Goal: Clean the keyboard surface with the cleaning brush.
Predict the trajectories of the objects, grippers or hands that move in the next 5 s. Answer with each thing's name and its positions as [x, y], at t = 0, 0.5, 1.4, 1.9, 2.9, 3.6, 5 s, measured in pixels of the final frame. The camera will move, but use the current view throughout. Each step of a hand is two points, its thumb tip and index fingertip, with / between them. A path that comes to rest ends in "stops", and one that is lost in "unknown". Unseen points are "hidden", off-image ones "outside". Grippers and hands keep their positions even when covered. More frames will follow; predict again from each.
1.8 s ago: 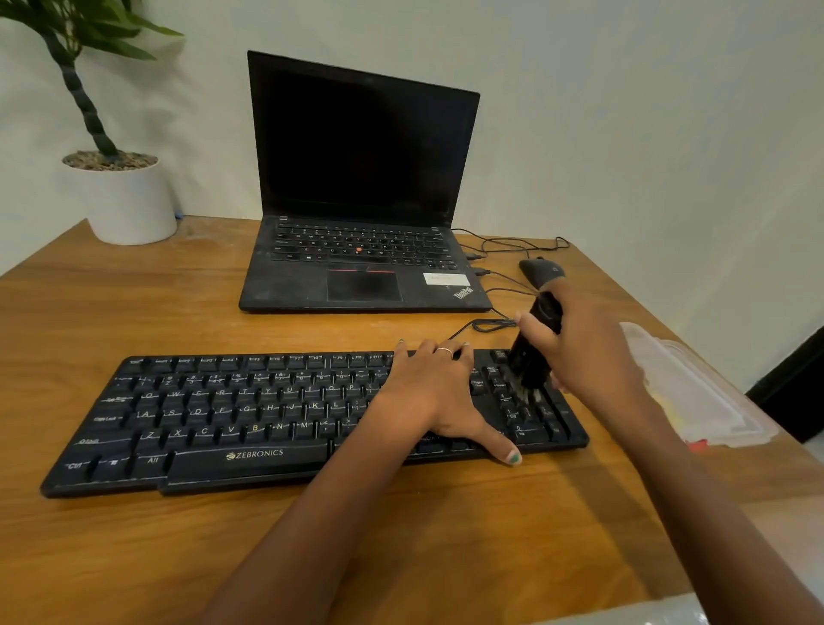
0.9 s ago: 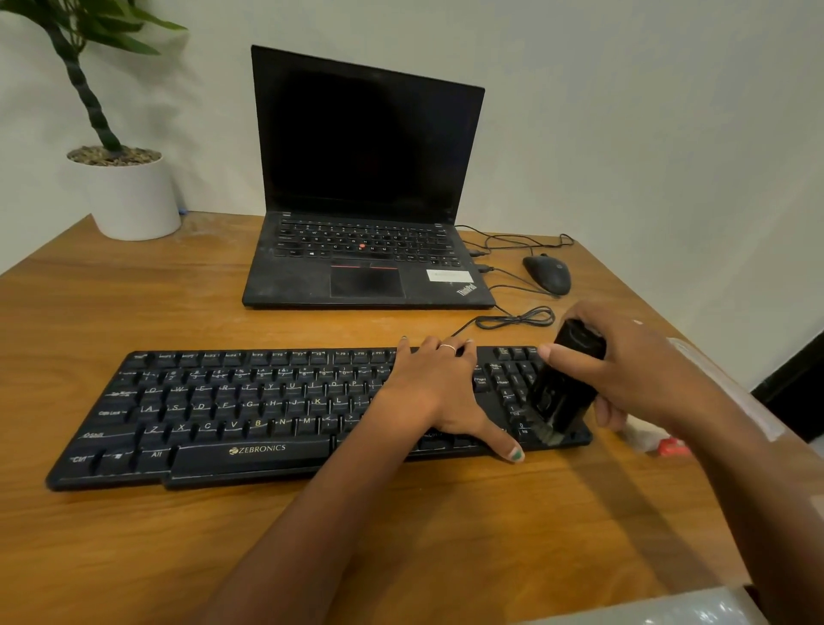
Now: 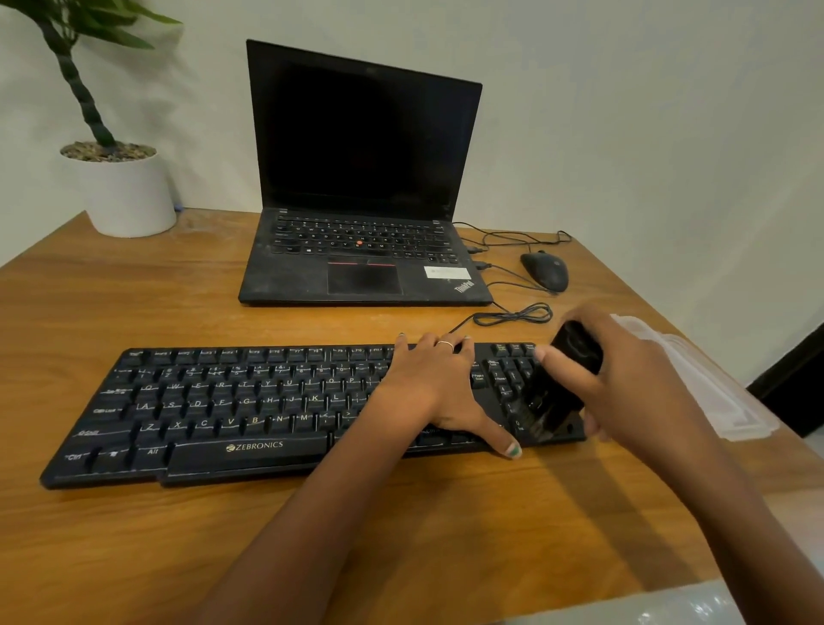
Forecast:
black cleaning brush: [559, 379] [552, 393] [529, 362] [541, 366] [528, 352] [514, 324] [532, 357]
right hand: [534, 345]/[550, 335] [525, 358]/[541, 351] [508, 330]/[525, 313] [517, 333]/[534, 322] [501, 322]/[517, 309] [501, 289]/[518, 278] [505, 330]/[519, 317]

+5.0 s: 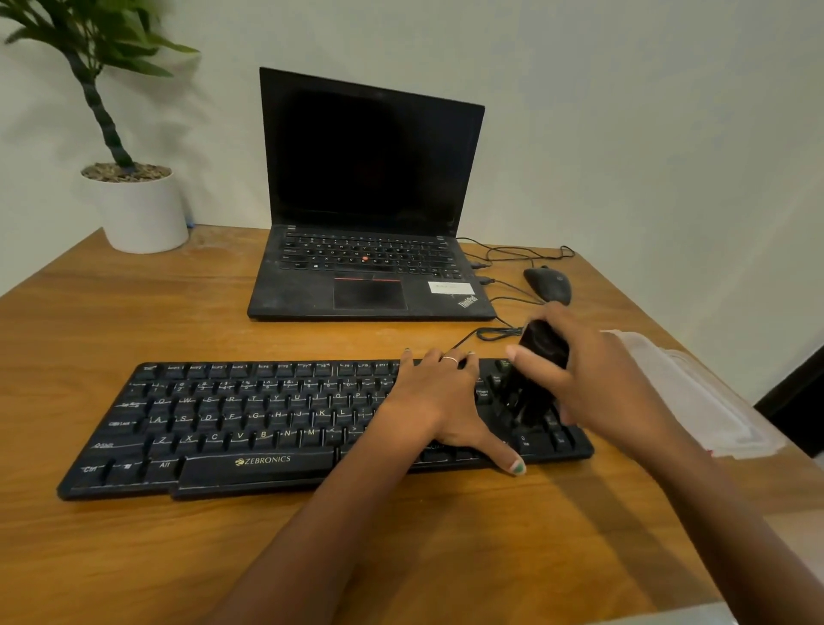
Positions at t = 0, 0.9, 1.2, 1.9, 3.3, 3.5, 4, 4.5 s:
black cleaning brush: [533, 374] [502, 357] [491, 336] [492, 344] [474, 358] [457, 331] [471, 352] [456, 347]
left hand: [519, 462]/[478, 346] [466, 464]/[442, 331] [467, 461]/[441, 332] [467, 459]/[438, 335] [467, 458]/[435, 342] [468, 458]/[436, 343] [468, 460]/[432, 343] [467, 460]/[425, 341]
right hand: [506, 347]/[521, 334] [477, 324]/[493, 313] [472, 306]/[489, 296] [470, 308]/[487, 297] [447, 328]/[461, 315] [439, 302]/[456, 290] [447, 318]/[461, 308] [430, 319]/[446, 305]

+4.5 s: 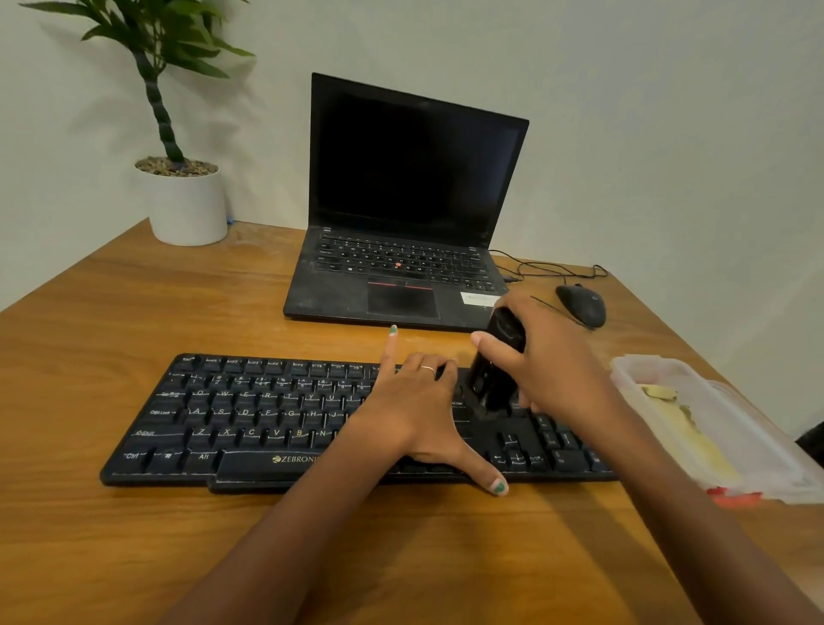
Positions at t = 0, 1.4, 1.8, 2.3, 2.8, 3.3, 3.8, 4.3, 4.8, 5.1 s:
black cleaning brush: [497, 361] [520, 405] [541, 392] [550, 410] [567, 405] [550, 423] [527, 428] [564, 395] [568, 407] [594, 396]
right hand: [472, 330]/[488, 317] [495, 369]/[509, 355] [518, 356]/[534, 340] [528, 379]/[543, 364] [543, 371]/[558, 351] [527, 421]/[532, 394] [493, 426]/[496, 405] [544, 387]/[545, 359] [545, 376]/[560, 369] [569, 363]/[590, 354]

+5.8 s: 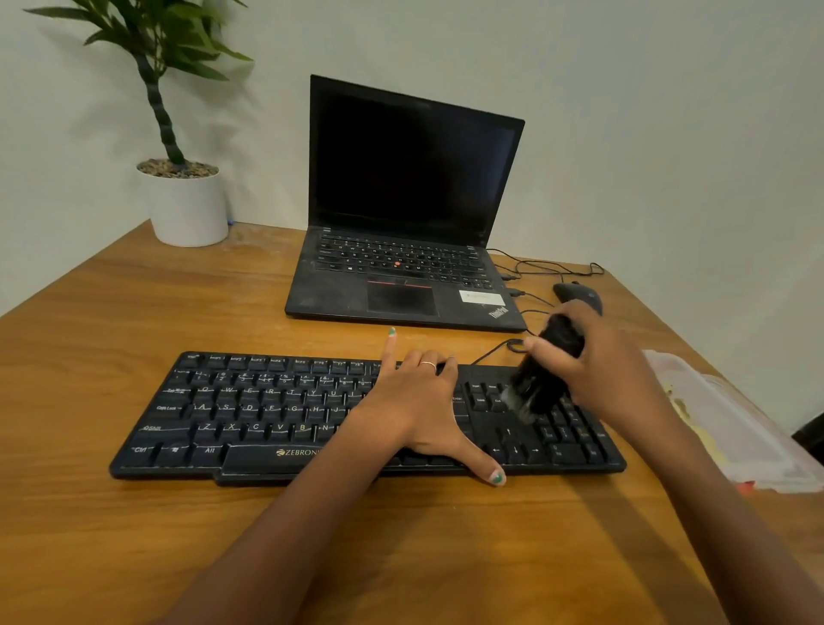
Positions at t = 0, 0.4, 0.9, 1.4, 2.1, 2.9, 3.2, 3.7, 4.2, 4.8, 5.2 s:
black cleaning brush: [543, 366] [531, 365] [524, 351] [522, 352] [470, 331] [476, 343] [476, 354] [464, 355] [472, 364] [461, 355] [467, 362]
left hand: [498, 472]/[459, 349] [499, 470]/[459, 350] [499, 470]/[459, 346] [423, 467]/[405, 341] [430, 473]/[417, 344] stops
right hand: [524, 338]/[538, 326] [511, 337]/[526, 328] [510, 318]/[528, 305] [511, 320]/[529, 309] [459, 302]/[472, 294] [454, 308]/[474, 298] [458, 315]/[474, 305] [449, 316]/[469, 308] [453, 323]/[468, 316] [445, 318]/[464, 302] [450, 325]/[467, 314]

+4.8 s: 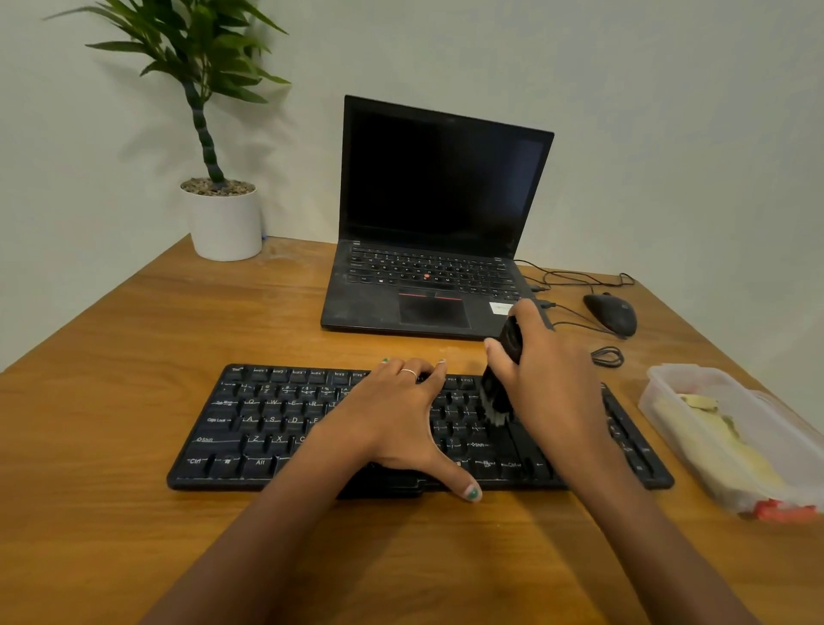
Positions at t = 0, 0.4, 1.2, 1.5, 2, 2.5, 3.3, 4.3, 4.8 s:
black cleaning brush: [502, 370] [509, 377] [525, 396] [512, 389] [528, 417] [520, 406] [525, 403] [506, 378] [490, 359]
right hand: [486, 333]/[504, 316] [491, 339]/[507, 328] [500, 357]/[515, 353] [495, 346]/[511, 335] [500, 372]/[516, 371] [497, 360]/[515, 353] [507, 359]/[524, 350] [483, 341]/[502, 335] [471, 321]/[490, 313]

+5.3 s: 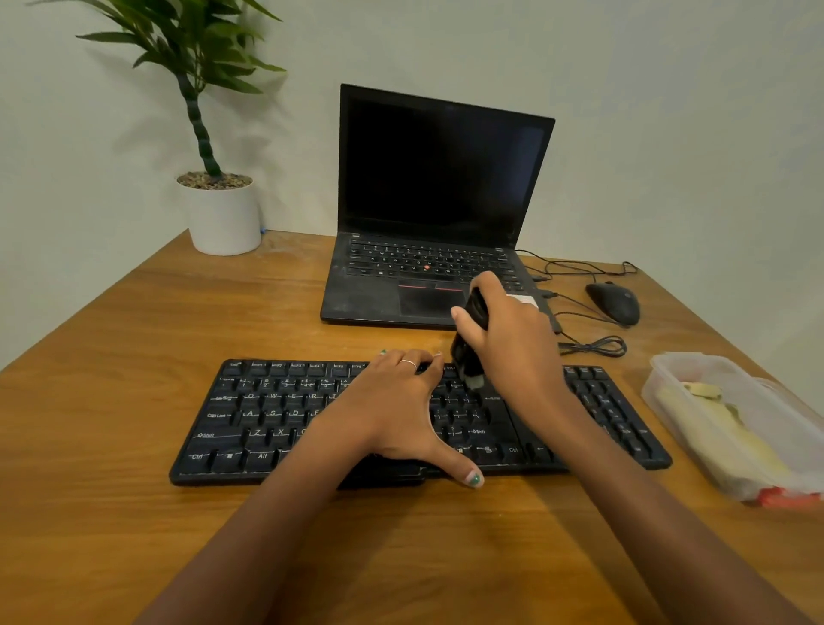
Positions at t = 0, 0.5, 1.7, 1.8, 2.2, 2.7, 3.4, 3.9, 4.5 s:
black cleaning brush: [470, 338] [484, 345] [491, 352] [471, 331] [471, 334] [484, 361] [484, 355] [486, 363] [491, 370]
right hand: [453, 301]/[471, 288] [462, 309]/[481, 297] [468, 313]/[484, 305] [454, 296]/[471, 284] [460, 297]/[475, 284] [468, 316]/[482, 310] [466, 311]/[481, 308] [461, 321]/[478, 308] [469, 327]/[486, 319]

